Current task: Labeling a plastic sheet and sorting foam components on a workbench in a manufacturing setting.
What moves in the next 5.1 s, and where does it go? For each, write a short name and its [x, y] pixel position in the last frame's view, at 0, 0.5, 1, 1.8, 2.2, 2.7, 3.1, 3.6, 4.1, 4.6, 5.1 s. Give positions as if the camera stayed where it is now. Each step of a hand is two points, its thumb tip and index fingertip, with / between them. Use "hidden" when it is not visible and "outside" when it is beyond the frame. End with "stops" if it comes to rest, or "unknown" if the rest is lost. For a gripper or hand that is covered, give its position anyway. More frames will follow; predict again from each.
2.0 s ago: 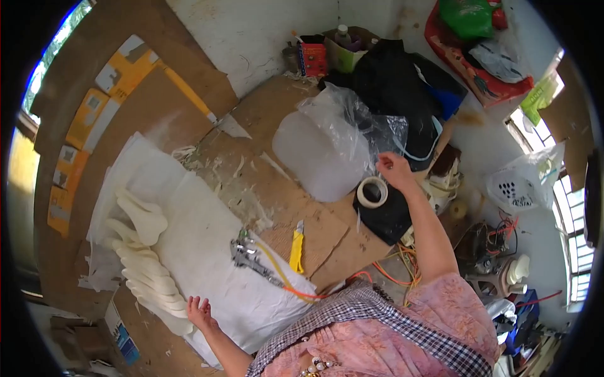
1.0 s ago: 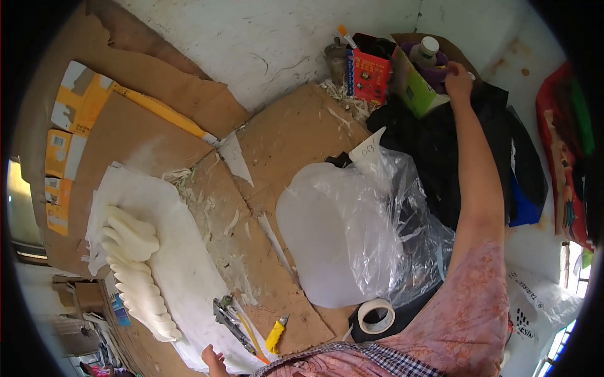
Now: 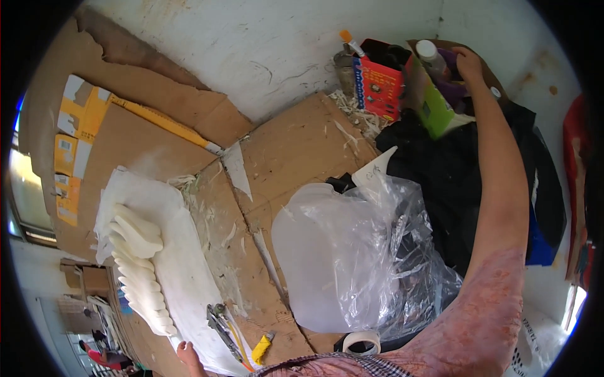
black marker pen: hidden hidden [318, 272] [293, 314] [389, 209] [328, 221] [316, 211] [327, 209] [353, 189] [342, 204] [319, 242]
small black marker cap: hidden hidden [316, 297] [284, 341] hidden hidden hidden hidden hidden hidden [273, 306]
translucent rounded plastic sheet: [332, 256] [332, 256] [332, 256] [332, 256] [336, 256] [319, 260] [310, 257] [296, 266] [277, 277] [252, 324] [252, 324]
clear crinkled plastic bag: [396, 259] [396, 259] [366, 287] [359, 293] [415, 261] [375, 272] [375, 272] [375, 272] [375, 272] hidden hidden
left hand: [191, 339]/[186, 338] [171, 335]/[168, 333] [250, 305]/[249, 288] [297, 341]/[298, 344] [314, 292]/[301, 283] [306, 276]/[294, 250] [317, 277]/[311, 253] [318, 278]/[311, 254] [314, 281]/[308, 257] [283, 305]/[282, 292] [280, 314]/[278, 303]

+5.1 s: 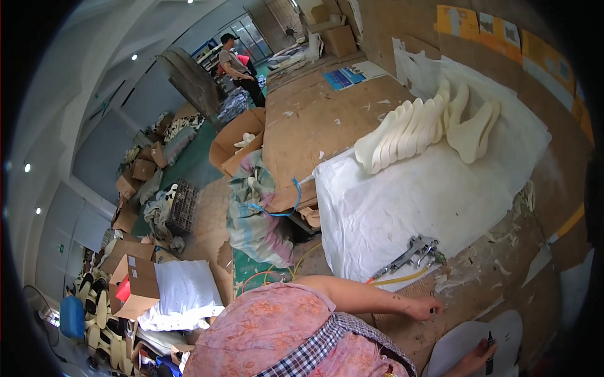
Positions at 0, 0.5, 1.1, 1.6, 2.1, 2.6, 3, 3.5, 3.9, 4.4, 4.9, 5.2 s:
black marker pen: [490, 352] [486, 360] [485, 355] [486, 357] [485, 357] [485, 356] [485, 356] [484, 358] [484, 362] [485, 363] [485, 362] [480, 373]
left hand: [427, 318]/[436, 313] [426, 312]/[435, 306] [300, 179]/[295, 179] [309, 188]/[300, 184] [282, 168]/[265, 164] [258, 143]/[239, 140] [251, 136]/[242, 130] [280, 185]/[278, 181] [292, 213]/[288, 212] [297, 216]/[287, 205] [296, 220]/[286, 209] [300, 220]/[291, 210]
right hand: [494, 346]/[492, 344] [490, 355]/[489, 351] [488, 356]/[486, 355] [488, 357]/[487, 354] [487, 358]/[488, 354] [487, 357]/[489, 353] [488, 356]/[489, 354] [487, 357]/[489, 355] [488, 357]/[486, 357] [487, 357]/[486, 358] [487, 356]/[487, 357] [483, 363]/[483, 360]

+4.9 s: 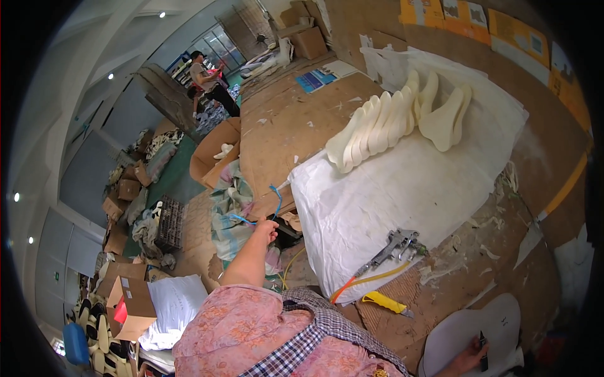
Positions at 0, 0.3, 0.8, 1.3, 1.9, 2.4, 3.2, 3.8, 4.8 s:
black marker pen: [483, 351] [480, 362] [496, 351] [493, 341] [483, 351] [485, 346] stops
left hand: [278, 226]/[267, 216] [281, 226]/[272, 217] [282, 223]/[277, 224] [283, 222]/[278, 221] [284, 230]/[283, 225] [277, 238]/[276, 240] [279, 245]/[278, 244] [281, 248]/[281, 248] [283, 249]/[285, 252]
right hand: [485, 345]/[486, 346] [482, 352]/[483, 349] [500, 338]/[503, 338] [496, 328]/[500, 328] [484, 341]/[486, 341] stops

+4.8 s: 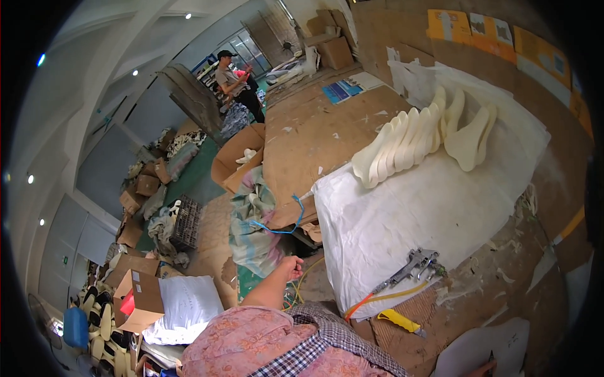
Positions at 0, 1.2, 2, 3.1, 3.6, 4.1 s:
small black marker cap: hidden [290, 265] [309, 262] hidden hidden hidden
left hand: [300, 259]/[302, 263] [299, 258]/[296, 260] [312, 255]/[314, 256] [315, 261]/[318, 260] [317, 262]/[318, 264] [320, 265]/[320, 266]
right hand: [494, 360]/[492, 364] [495, 348]/[497, 348] [499, 348]/[504, 350] [505, 353]/[507, 352] unknown

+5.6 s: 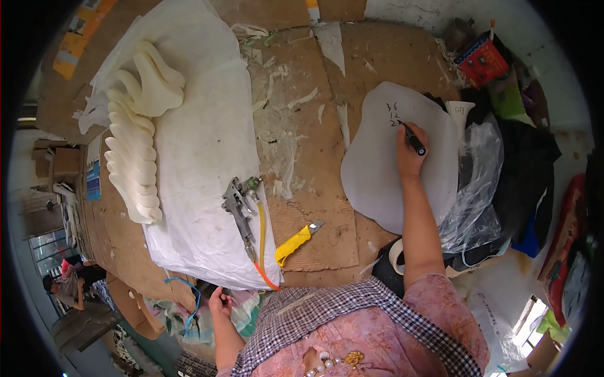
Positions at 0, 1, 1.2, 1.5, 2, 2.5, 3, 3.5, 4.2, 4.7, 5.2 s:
black marker pen: [412, 139] [347, 184] [334, 194] [310, 210] [317, 210] [456, 154] [463, 152] hidden hidden hidden hidden
small black marker cap: [225, 296] [249, 248] [260, 228] [265, 235] [280, 238] [453, 185] hidden hidden hidden hidden hidden
left hand: [219, 287]/[220, 288] [222, 253]/[219, 247] [266, 238]/[264, 220] [274, 242]/[267, 213] [279, 235]/[283, 228] [239, 241]/[237, 228] [218, 250]/[215, 242] [207, 269]/[207, 263] [193, 328]/[193, 326] [195, 331]/[197, 336] [215, 342]/[223, 347]
right hand: [402, 128]/[406, 125] [341, 181]/[337, 181] [318, 197]/[315, 192] [292, 218]/[293, 211] [290, 232]/[287, 227] [442, 154]/[449, 166] [455, 160]/[464, 158] [332, 229]/[336, 222] [193, 287]/[191, 284] [174, 315]/[174, 316] [182, 308]/[184, 310]

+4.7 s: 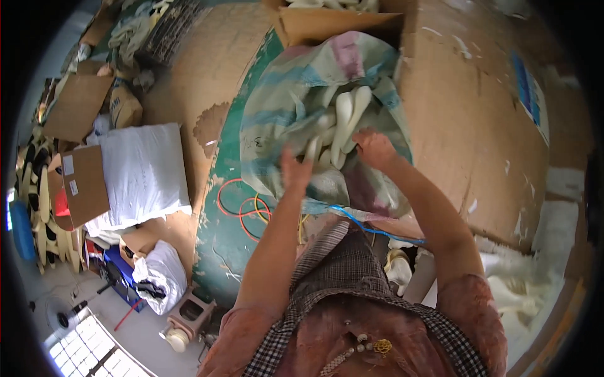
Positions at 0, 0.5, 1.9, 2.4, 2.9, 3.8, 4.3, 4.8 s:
green striped woven sack: [321, 123] [313, 139] [327, 142] [313, 130] [305, 143] [311, 118] [313, 123] [317, 137]
bunch of cream foam pieces: [349, 115] [340, 130] [507, 325] [507, 325] [507, 325] [507, 325] hidden hidden
bunch of cream foam pieces: hidden hidden hidden [318, 126] [315, 131] [495, 248] [507, 321] hidden
left hand: [301, 161]/[282, 148] [261, 174]/[241, 173] [351, 187]/[342, 170] [289, 150]/[293, 149] [252, 135]/[242, 128] [283, 136]/[279, 134] [310, 135]/[304, 129] [277, 79]/[272, 75]
right hand: [355, 150]/[352, 143] [342, 134]/[335, 131] [505, 326]/[506, 330] [376, 182]/[375, 174] [287, 130]/[284, 113] [487, 258]/[493, 248] [521, 294]/[531, 298] [335, 145]/[333, 139]

